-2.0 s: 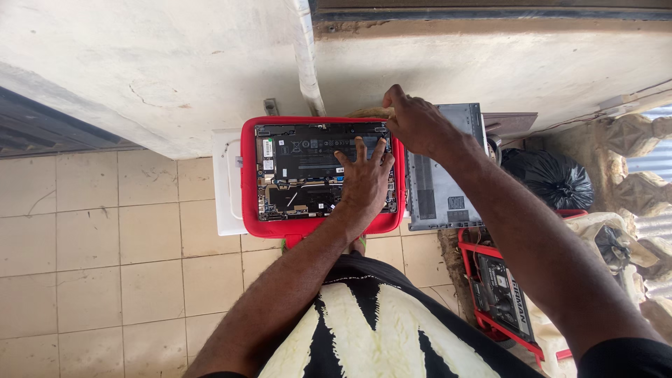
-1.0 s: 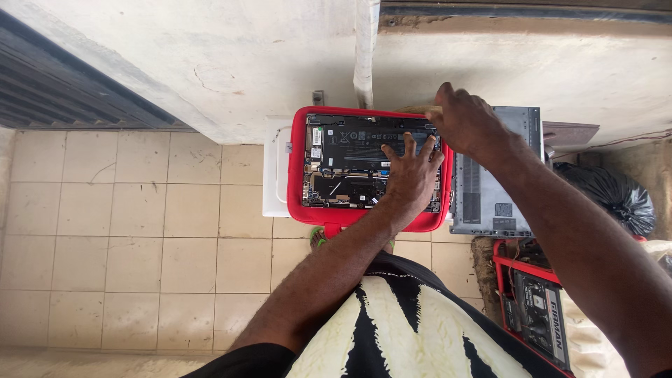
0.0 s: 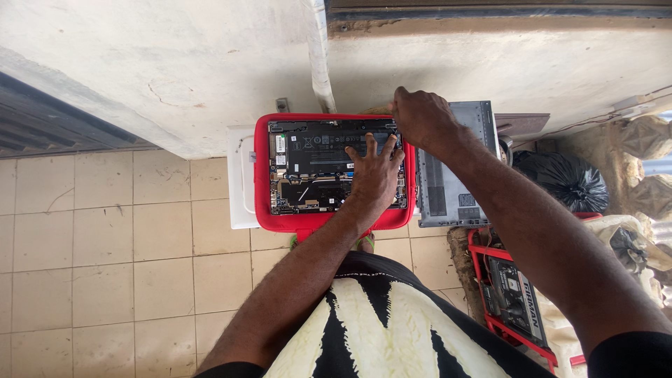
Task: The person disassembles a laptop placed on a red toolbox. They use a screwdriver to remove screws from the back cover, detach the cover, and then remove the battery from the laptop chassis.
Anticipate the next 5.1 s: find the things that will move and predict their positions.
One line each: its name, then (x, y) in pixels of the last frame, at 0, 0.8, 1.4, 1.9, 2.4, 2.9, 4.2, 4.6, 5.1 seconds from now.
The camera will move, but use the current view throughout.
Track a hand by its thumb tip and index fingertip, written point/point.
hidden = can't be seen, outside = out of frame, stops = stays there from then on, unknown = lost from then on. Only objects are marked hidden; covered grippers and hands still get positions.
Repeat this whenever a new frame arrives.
small thin screwdriver: hidden hidden hidden hidden hidden (419, 112) (392, 128) (389, 134) (388, 134)
right hand: (392, 108)/(403, 110) (386, 107)/(397, 100) (391, 101)/(403, 97) (392, 105)/(395, 95) (397, 109)/(401, 100) (427, 107)/(427, 113) (396, 134)/(399, 127) (398, 133)/(399, 129) (395, 134)/(402, 133)

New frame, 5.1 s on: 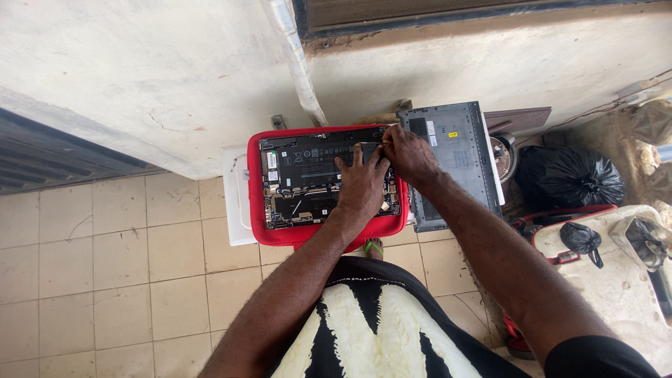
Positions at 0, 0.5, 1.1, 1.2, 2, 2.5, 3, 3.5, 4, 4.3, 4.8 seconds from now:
small thin screwdriver: (378, 144) (381, 143) (374, 143) (374, 144) (372, 140) (378, 130) (386, 127) (400, 143) (397, 130) (391, 123) (374, 130)
right hand: (385, 144)/(391, 142) (387, 143)/(390, 141) (385, 143)/(387, 138) (384, 146)/(387, 139) (382, 146)/(390, 139) (386, 141)/(391, 138) (392, 136)/(397, 139) (400, 146)/(404, 147) (403, 136)/(406, 137) (390, 137)/(392, 130) (384, 136)/(387, 132)

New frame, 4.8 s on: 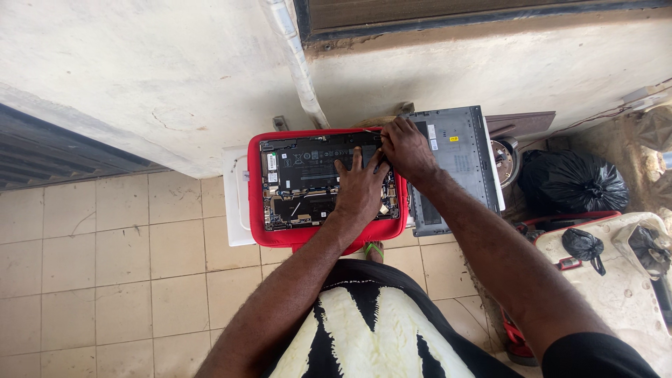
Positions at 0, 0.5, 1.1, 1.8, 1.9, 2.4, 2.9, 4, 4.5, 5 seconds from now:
small thin screwdriver: (375, 132) (394, 122) (244, 145) (229, 191) (227, 192) (366, 108) (380, 160) (311, 170) (289, 178) (290, 178)
left hand: (376, 194)/(384, 163) (374, 193)/(385, 163) (384, 200)/(382, 172) (381, 204)/(380, 177) (381, 204)/(379, 176) (345, 206)/(342, 186) (317, 194)/(322, 170) (357, 216)/(341, 183) (346, 211)/(321, 179) (343, 213)/(324, 181)
right hand: (385, 139)/(388, 135) (402, 126)/(402, 129) (249, 161)/(256, 157) (237, 193)/(242, 185) (234, 194)/(238, 187) (361, 118)/(355, 128) (378, 165)/(379, 161) (314, 168)/(320, 163) (287, 171)/(295, 167) (287, 170)/(296, 168)

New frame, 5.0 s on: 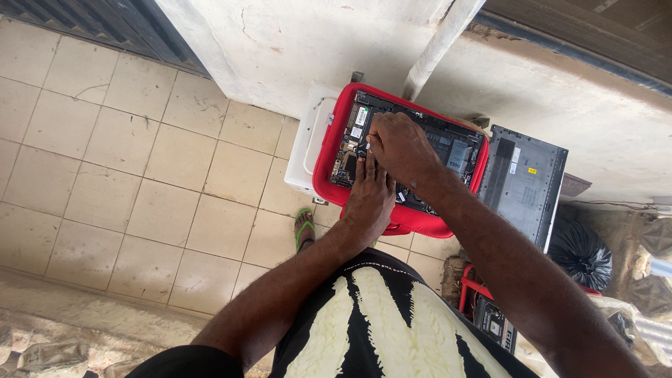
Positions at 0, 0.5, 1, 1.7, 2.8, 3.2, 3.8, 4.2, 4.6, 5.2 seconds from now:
left hand: (388, 202)/(386, 164) (384, 204)/(386, 163) (382, 207)/(385, 161) (381, 214)/(386, 161) (385, 208)/(385, 161) (383, 211)/(384, 160) (385, 213)/(385, 159) (383, 206)/(384, 157) stops
right hand: (368, 137)/(377, 139) (362, 129)/(371, 133) (354, 131)/(356, 118) (345, 127)/(353, 115) (339, 131)/(347, 116) (344, 123)/(359, 115) (352, 129)/(360, 115) (342, 128)/(353, 115) (347, 124)/(355, 120) (348, 130)/(352, 112)

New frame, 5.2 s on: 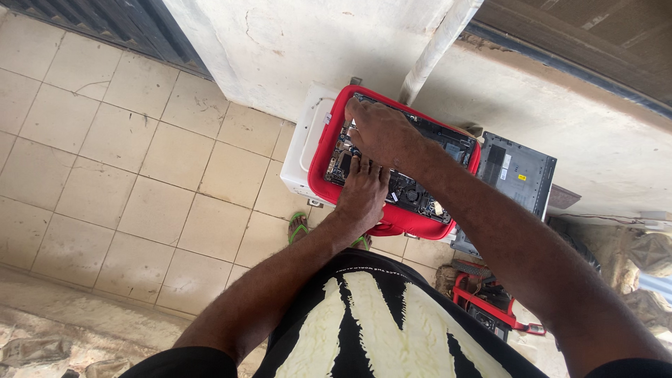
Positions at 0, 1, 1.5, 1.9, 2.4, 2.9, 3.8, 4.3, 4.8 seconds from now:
left hand: (379, 209)/(382, 160) (380, 211)/(382, 161) (393, 194)/(383, 161) (381, 179)/(375, 167) (373, 178)/(378, 161) stops
right hand: (348, 130)/(353, 114) (354, 128)/(356, 118) (365, 131)/(365, 116) (351, 128)/(354, 119) (357, 123)/(360, 116) (359, 125)/(363, 114) (351, 124)/(352, 112) (351, 114)/(358, 107) (351, 122)/(352, 111)

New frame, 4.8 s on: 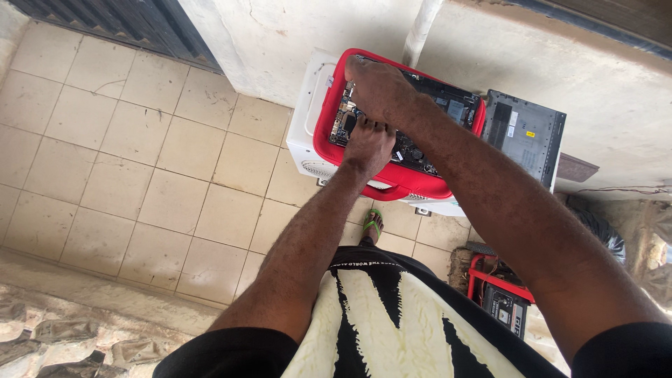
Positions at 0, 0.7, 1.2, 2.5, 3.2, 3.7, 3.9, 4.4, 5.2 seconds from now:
small thin screwdriver: hidden (392, 95) (398, 113) (417, 173) (423, 147) (405, 75) (402, 69) (398, 66) (394, 56)
left hand: (385, 143)/(382, 129) (381, 142)/(380, 122) (374, 122)/(366, 106) (309, 101)/(308, 97) (304, 107)/(307, 94) (378, 133)/(378, 110) stops
right hand: (355, 87)/(356, 76) (397, 99)/(401, 97) (403, 116)/(406, 117) (425, 170)/(425, 169) (431, 155)/(429, 150) (419, 68)/(418, 70) (407, 64)/(408, 65) (400, 66)/(405, 66) (391, 47)/(395, 42)

